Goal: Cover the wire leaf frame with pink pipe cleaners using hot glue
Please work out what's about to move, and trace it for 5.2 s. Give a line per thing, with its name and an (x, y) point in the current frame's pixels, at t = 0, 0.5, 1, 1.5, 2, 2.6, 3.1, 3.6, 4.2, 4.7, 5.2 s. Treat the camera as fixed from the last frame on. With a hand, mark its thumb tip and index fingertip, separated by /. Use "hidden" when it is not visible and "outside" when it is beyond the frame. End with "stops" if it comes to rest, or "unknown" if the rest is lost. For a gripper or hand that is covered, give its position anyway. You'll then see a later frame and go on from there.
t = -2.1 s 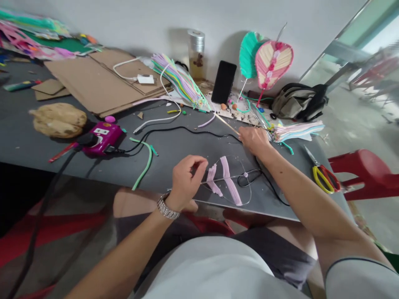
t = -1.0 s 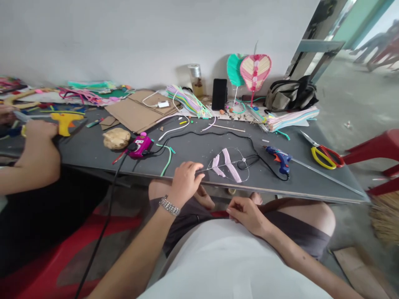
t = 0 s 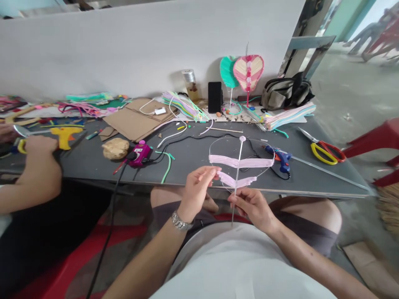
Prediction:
wire leaf frame with pink strips: (239, 164) (236, 167) (239, 163) (244, 162) (253, 161) (247, 162) (263, 156) (243, 156) (239, 156) (223, 152) (224, 153)
left hand: (215, 170)/(219, 171) (217, 175)/(215, 180) (211, 172)/(219, 175) (177, 171)/(187, 172) (212, 188)/(212, 206) (236, 188)/(233, 185) (231, 191)/(226, 203) (234, 197)/(234, 196) (238, 200)/(236, 204) (228, 194)/(225, 197) (229, 193)/(226, 199)
right hand: (230, 195)/(234, 205) (227, 196)/(233, 208) (231, 194)/(234, 205) (235, 191)/(237, 200) (242, 190)/(244, 199) (238, 192)/(240, 201) (250, 183)/(250, 192) (243, 186)/(246, 192) (253, 203)/(254, 210) unknown

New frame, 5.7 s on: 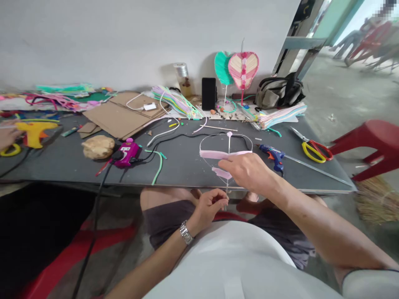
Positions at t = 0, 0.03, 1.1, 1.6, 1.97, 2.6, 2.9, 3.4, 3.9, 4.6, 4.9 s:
wire leaf frame with pink strips: (228, 157) (227, 156) (232, 156) (261, 141) (252, 146) (238, 149) (242, 145) (233, 147) (218, 147) stops
left hand: (228, 201)/(225, 203) (227, 200)/(225, 203) (225, 181)/(222, 180) (229, 207)/(223, 219) (226, 175)/(227, 172) (218, 166)/(219, 174) (224, 191)/(223, 191) (211, 177)/(220, 175) (207, 158)/(209, 160) (212, 150)/(218, 150) (215, 152)/(214, 149)
right hand: (227, 166)/(225, 172) (227, 167)/(226, 173) (231, 192)/(235, 198) (253, 175)/(254, 180) (249, 182)/(250, 186) (242, 182)/(243, 188) (239, 177)/(242, 184) (228, 186)/(231, 185) (220, 185)/(224, 186) stops

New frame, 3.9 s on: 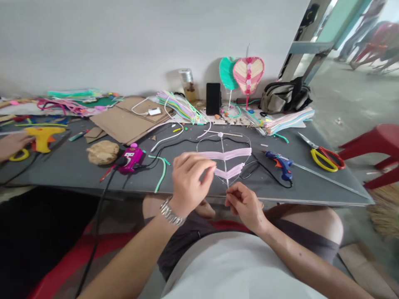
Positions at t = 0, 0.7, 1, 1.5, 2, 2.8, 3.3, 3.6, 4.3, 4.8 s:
wire leaf frame with pink strips: (224, 156) (218, 158) (221, 157) (213, 165) (231, 178) (232, 177) (232, 174) (221, 165) (219, 160) (219, 160)
left hand: (213, 168)/(214, 170) (218, 159)/(224, 159) (221, 161)/(220, 158) (215, 167)/(215, 175) (235, 182)/(233, 186) (236, 179)/(235, 183) (234, 178)/(232, 182) (203, 168)/(194, 161) (217, 121)/(239, 125) (218, 121)/(237, 126)
right hand: (226, 196)/(230, 196) (224, 198)/(225, 199) (226, 196)/(228, 196) (221, 205)/(223, 207) (238, 179)/(237, 186) (243, 178)/(237, 175) (240, 176)/(234, 176) (228, 166)/(224, 165) (231, 145)/(228, 144) (231, 141)/(229, 148)

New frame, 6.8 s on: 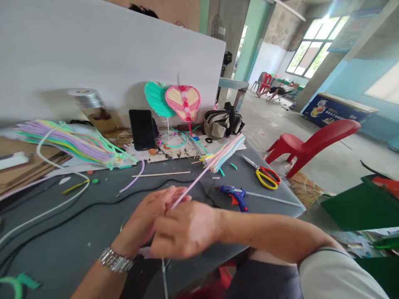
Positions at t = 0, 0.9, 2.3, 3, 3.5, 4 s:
wire leaf frame with pink strips: (153, 249) (153, 249) (158, 253) (208, 218) (204, 212) (219, 236)
pink pipe cleaner: (192, 185) (144, 214) (193, 182) (285, 182) (285, 193) (297, 201)
left hand: (180, 189)/(184, 192) (108, 234)/(116, 238) (185, 267)/(174, 231) (193, 286)/(190, 247) (187, 238)/(172, 212) (186, 227)/(182, 209)
right hand: (154, 243)/(161, 244) (172, 203)/(167, 203) (189, 189)/(187, 194) (253, 193)/(254, 189) (257, 206)/(255, 202) (267, 210)/(265, 211)

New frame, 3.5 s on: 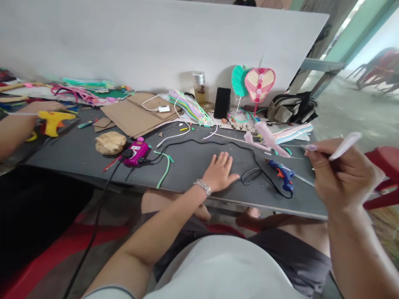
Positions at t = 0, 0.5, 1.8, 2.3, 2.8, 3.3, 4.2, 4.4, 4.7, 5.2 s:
wire leaf frame with pink strips: (269, 144) (276, 157) (264, 175) (243, 173) (238, 174) (238, 178) (238, 182) (238, 183) (238, 185) (246, 193)
pink pipe cleaner: (342, 148) (352, 156) (283, 150) (256, 172) (261, 181) (258, 181) (259, 189) (265, 194) (270, 199) (263, 224)
left hand: (236, 180)/(229, 163) (238, 174)/(237, 163) (243, 158)/(238, 155) (228, 161)/(224, 162) (227, 161)/(224, 161) (225, 159)/(220, 162) (229, 163)/(222, 166) (234, 167)/(228, 170) (236, 170)/(231, 172) (245, 171)/(235, 168)
right hand: (310, 153)/(309, 154) (318, 158)/(316, 161) (277, 156)/(274, 159) (247, 170)/(244, 171) (246, 172)/(242, 174) (244, 173)/(240, 173) (243, 178)/(239, 180) (241, 175)/(239, 178) (241, 176)/(235, 180) (244, 166)/(241, 169)

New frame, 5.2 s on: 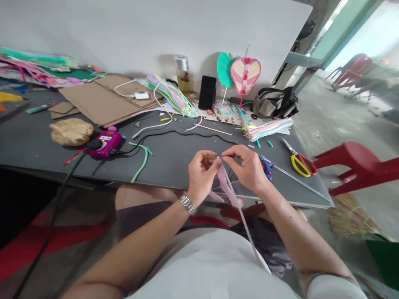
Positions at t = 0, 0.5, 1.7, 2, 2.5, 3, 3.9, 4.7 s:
wire leaf frame with pink strips: (224, 183) (225, 182) (221, 181) (222, 181) (221, 182) (221, 182) (212, 169) (189, 159)
pink pipe cleaner: (241, 212) (229, 198) (224, 204) (223, 204) (223, 205) (222, 203) (218, 193) (192, 195)
left hand: (225, 161)/(216, 158) (228, 166)/(224, 166) (226, 161)/(222, 164) (226, 162)/(223, 165) (226, 162)/(223, 165) (225, 163)/(223, 165) (212, 144)/(207, 141) (177, 129)/(179, 130)
right hand: (225, 156)/(222, 160) (224, 158)/(227, 163) (230, 159)/(224, 160) (229, 159)/(224, 161) (230, 159)/(224, 161) (226, 161)/(225, 161) (230, 148)/(224, 151) (198, 152)/(207, 158)

